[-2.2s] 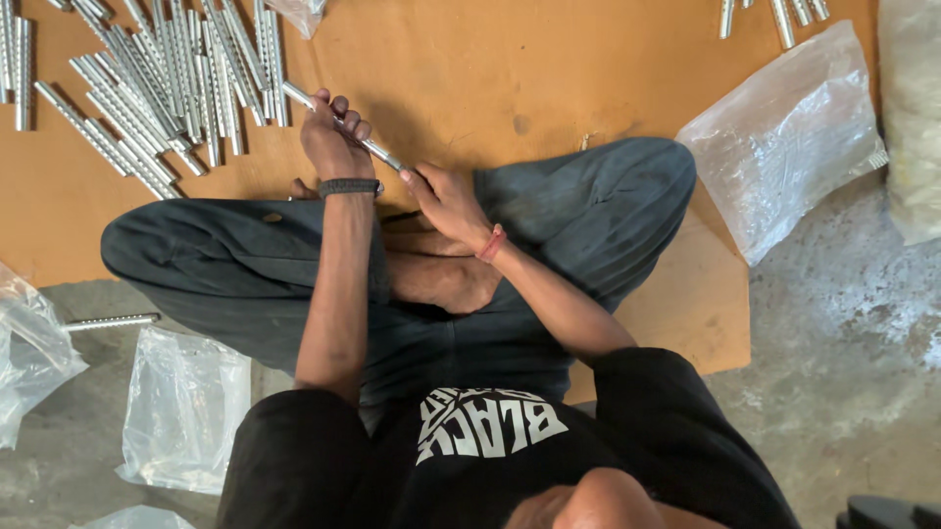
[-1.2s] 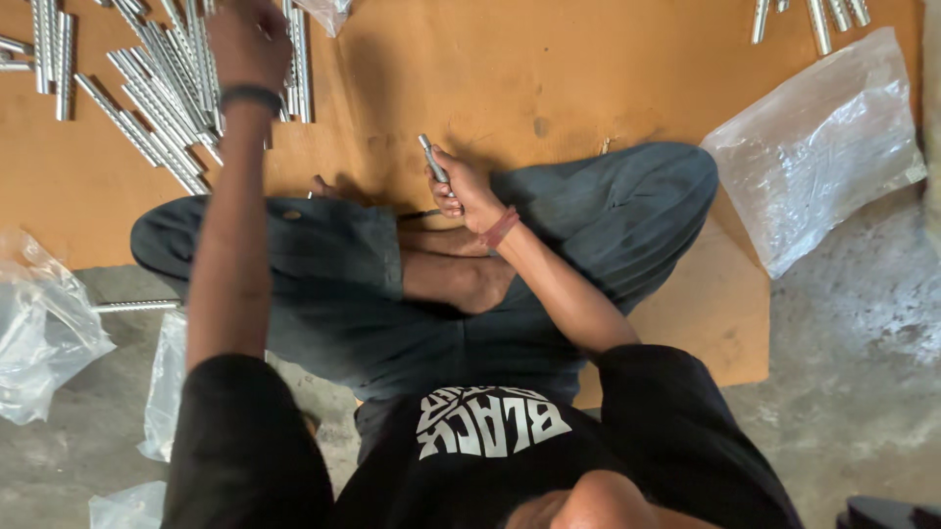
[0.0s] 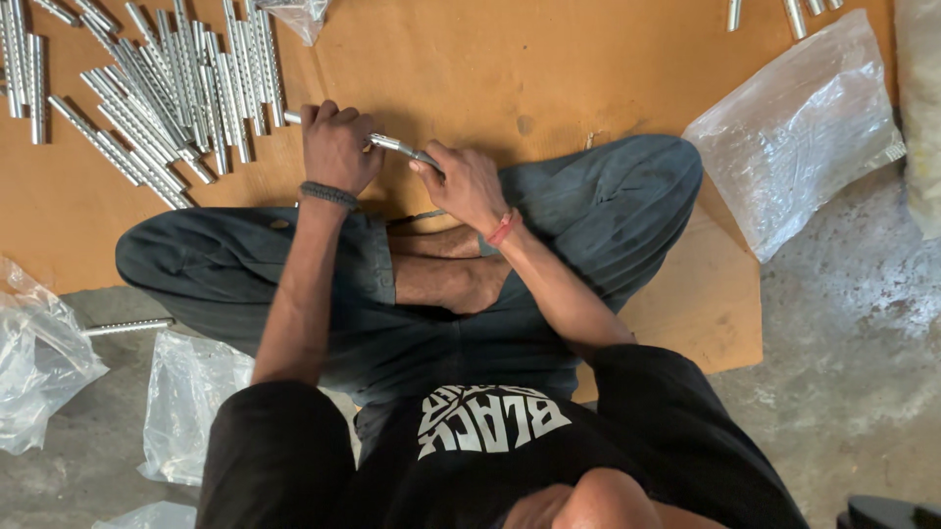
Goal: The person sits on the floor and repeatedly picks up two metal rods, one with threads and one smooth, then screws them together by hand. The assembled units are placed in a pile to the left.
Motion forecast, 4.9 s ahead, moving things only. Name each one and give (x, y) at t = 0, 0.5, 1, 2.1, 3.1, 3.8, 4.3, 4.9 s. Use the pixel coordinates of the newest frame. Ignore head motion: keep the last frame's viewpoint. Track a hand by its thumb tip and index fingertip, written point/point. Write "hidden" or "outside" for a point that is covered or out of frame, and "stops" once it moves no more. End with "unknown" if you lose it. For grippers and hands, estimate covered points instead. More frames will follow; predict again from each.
short smooth steel rod tool: (423, 159) (413, 172) (420, 163) (428, 163) (433, 155) (410, 159) (419, 179) (444, 161)
threaded silver rod: (346, 132) (356, 48) hidden hidden hidden hidden hidden hidden
threaded silver rod: (273, 71) (273, 71) (273, 71) (353, 131) hidden hidden hidden hidden
threaded silver rod: hidden hidden hidden (262, 56) hidden (347, 105) (366, 106) hidden
left hand: (378, 137)/(369, 137) (379, 91)/(369, 82) unknown
right hand: (413, 162)/(434, 169) (415, 161)/(418, 188) (419, 148)/(420, 177) (414, 164)/(432, 168) (432, 138)/(431, 167) (406, 158)/(419, 178) (414, 158)/(415, 182) (442, 142)/(439, 168)

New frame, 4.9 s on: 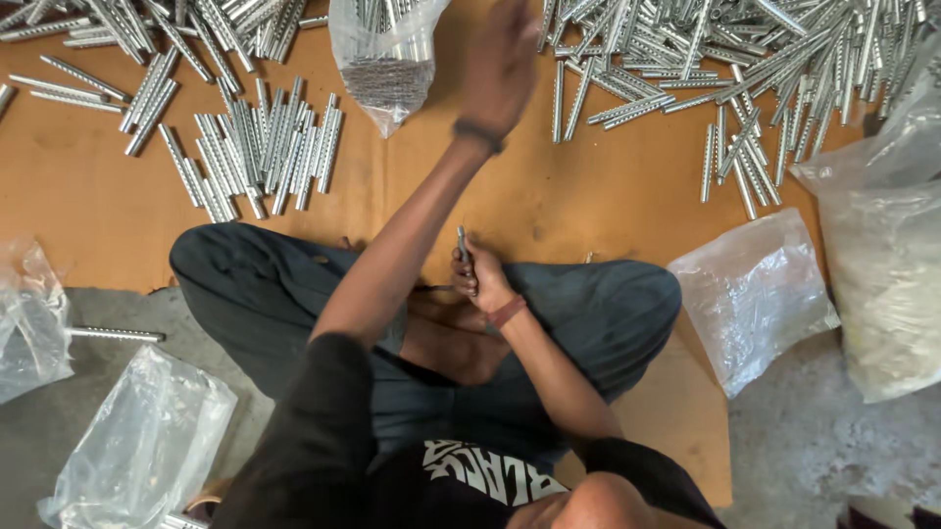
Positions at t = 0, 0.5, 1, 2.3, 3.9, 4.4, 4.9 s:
short smooth steel rod tool: (465, 253) (455, 248) (434, 242) (448, 256) (451, 261) (459, 247) (460, 244)
threaded silver rod: (329, 150) (346, 136) (391, 181) hidden hidden hidden hidden
threaded silver rod: hidden hidden (333, 139) (334, 135) (414, 188) hidden hidden
threaded silver rod: hidden hidden (343, 181) (343, 181) (343, 181) (343, 181) (367, 190)
left hand: (519, 46)/(512, 30) (364, 157)/(343, 149) (379, 167)/(389, 174) (353, 142)/(334, 115) (432, 199)/(430, 190) unknown
right hand: (466, 237)/(459, 257) (459, 233)/(450, 255) (438, 242)/(437, 263) (453, 242)/(445, 263) (457, 247)/(454, 272) (464, 234)/(456, 257) (463, 233)/(455, 255)

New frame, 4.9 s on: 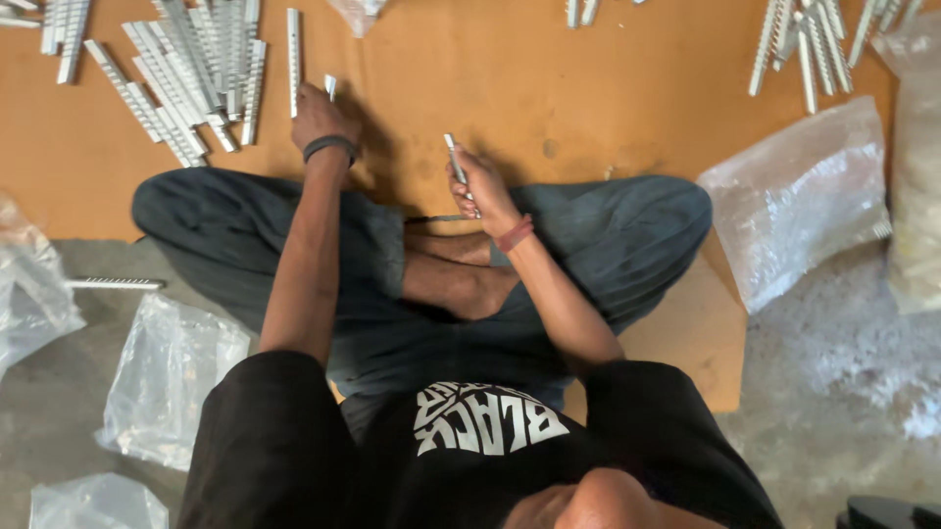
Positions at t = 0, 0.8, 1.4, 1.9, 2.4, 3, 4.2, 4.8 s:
short smooth steel rod tool: (457, 162) (449, 193) (452, 179) (456, 172) (472, 164) (441, 162) (455, 163) (457, 160)
threaded silver rod: hidden hidden (398, 124) (361, 131) hidden hidden hidden hidden
threaded silver rod: (329, 110) (418, 140) hidden hidden hidden hidden hidden hidden
threaded silver rod: (294, 62) (294, 62) (294, 62) (294, 62) (294, 62) (370, 90) hidden hidden
threaded silver rod: (253, 91) (253, 91) (253, 91) (253, 91) (253, 91) (253, 91) hidden (267, 110)
left hand: (340, 108)/(323, 100) (422, 150)/(418, 151) unknown
right hand: (460, 148)/(453, 174) (441, 172)/(445, 200) (454, 166)/(451, 195) (460, 156)/(452, 184) (480, 148)/(470, 175) (440, 162)/(444, 185) (462, 150)/(451, 178) (462, 145)/(452, 174)

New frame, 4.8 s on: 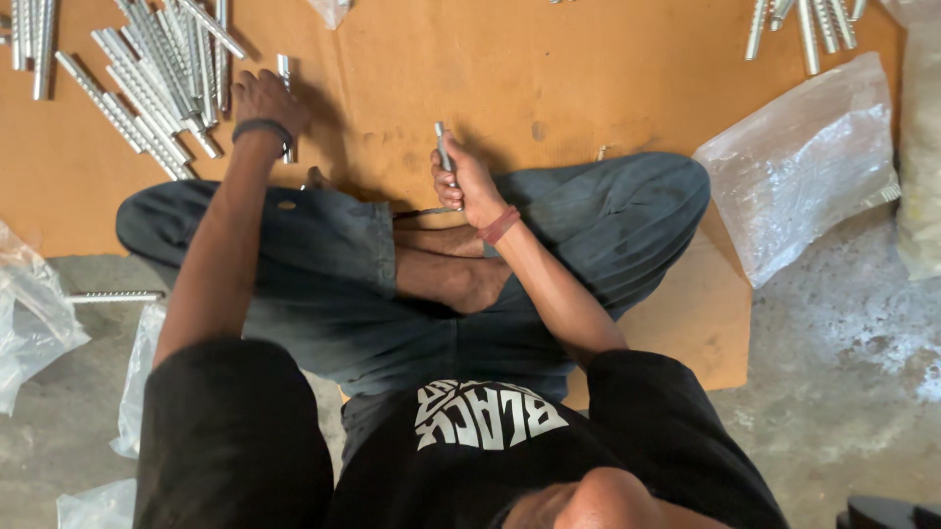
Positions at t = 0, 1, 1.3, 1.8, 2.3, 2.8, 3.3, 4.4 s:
short smooth steel rod tool: (444, 150) (453, 140) (444, 177) (425, 150) (426, 149) (420, 152) (421, 175) (431, 159)
threaded silver rod: (247, 110) (374, 114) (373, 119) outside hidden hidden hidden hidden
threaded silver rod: (285, 107) (285, 107) (285, 107) (285, 107) (285, 107) (347, 88) (385, 106) hidden
threaded silver rod: (210, 25) (210, 25) (210, 25) (210, 25) (210, 25) (210, 25) (210, 25) outside
left hand: (299, 86)/(272, 72) (402, 127)/(402, 117) (400, 146)/(394, 137) (460, 31)/(425, 17) outside (330, 58)/(334, 63) (352, 74)/(375, 86) outside
right hand: (448, 134)/(439, 165) (444, 144)/(459, 152) (432, 160)/(438, 186) (428, 144)/(444, 162) (426, 149)/(441, 163) (418, 155)/(425, 173) (421, 163)/(420, 187) (433, 147)/(430, 172)

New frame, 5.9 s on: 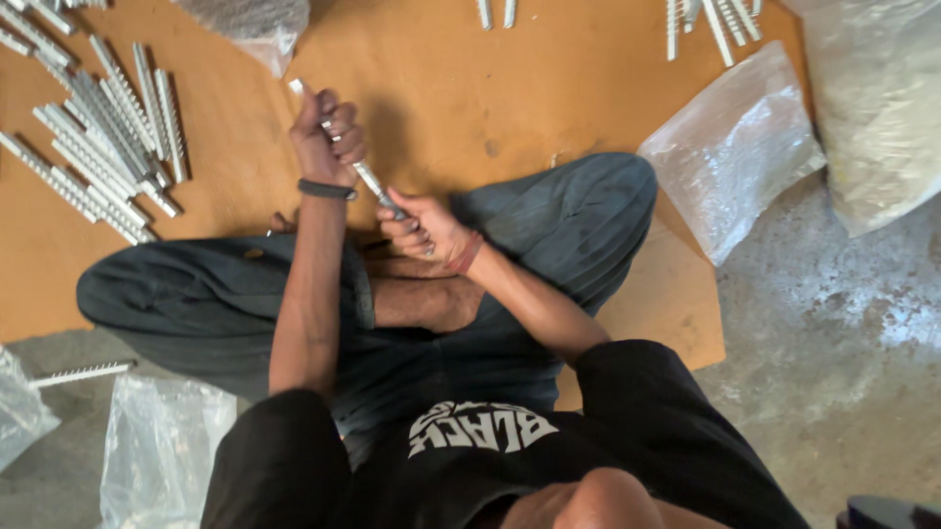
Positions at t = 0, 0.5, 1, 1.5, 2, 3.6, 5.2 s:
short smooth steel rod tool: (394, 209) (413, 201) (404, 195) (406, 186) (395, 168) (411, 176) (416, 208)
threaded silver rod: (171, 125) (171, 125) (171, 125) (203, 142) (323, 147) hidden hidden
left hand: (288, 94)/(311, 116) outside (168, 98)/(161, 94) (204, 105)/(179, 104) (371, 156)/(355, 153) (108, 54)/(85, 49) (396, 83)/(401, 108)
right hand: (394, 188)/(397, 215) (409, 180)/(410, 202) (401, 175)/(398, 198) (403, 170)/(401, 194) (396, 172)/(398, 191) (412, 165)/(406, 185) (406, 182)/(408, 200)

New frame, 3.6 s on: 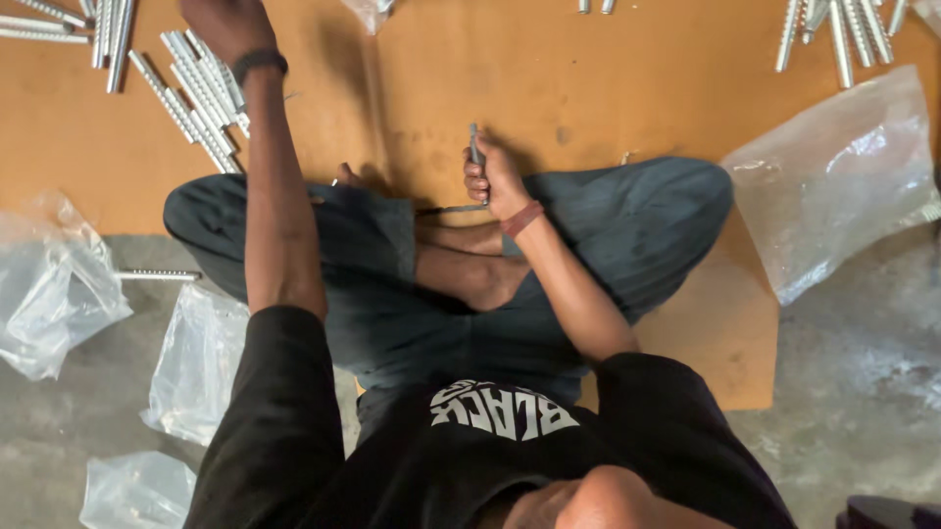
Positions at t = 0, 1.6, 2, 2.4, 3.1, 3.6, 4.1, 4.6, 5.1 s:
short smooth steel rod tool: (476, 151) (475, 184) (475, 157) (472, 164) (451, 146) (457, 172) (487, 122) (472, 172) (486, 157)
threaded silver rod: hidden (471, 91) outside hidden hidden hidden hidden hidden hidden
threaded silver rod: hidden hidden hidden hidden (367, 88) (418, 102) (420, 94) (426, 107) (475, 62)
left hand: outside (481, 56)/(481, 81) outside (251, 69)/(221, 61) (346, 63)/(369, 64) (398, 81)/(420, 92) (453, 103)/(440, 99) (448, 142)/(440, 131) (488, 104)/(484, 80)
right hand: (480, 140)/(471, 159) (470, 156)/(469, 174) (479, 142)/(468, 165) (476, 148)/(466, 171) (453, 152)/(451, 171) (457, 156)/(453, 178) (486, 130)/(481, 148) (468, 159)/(469, 183) (485, 159)/(493, 179)

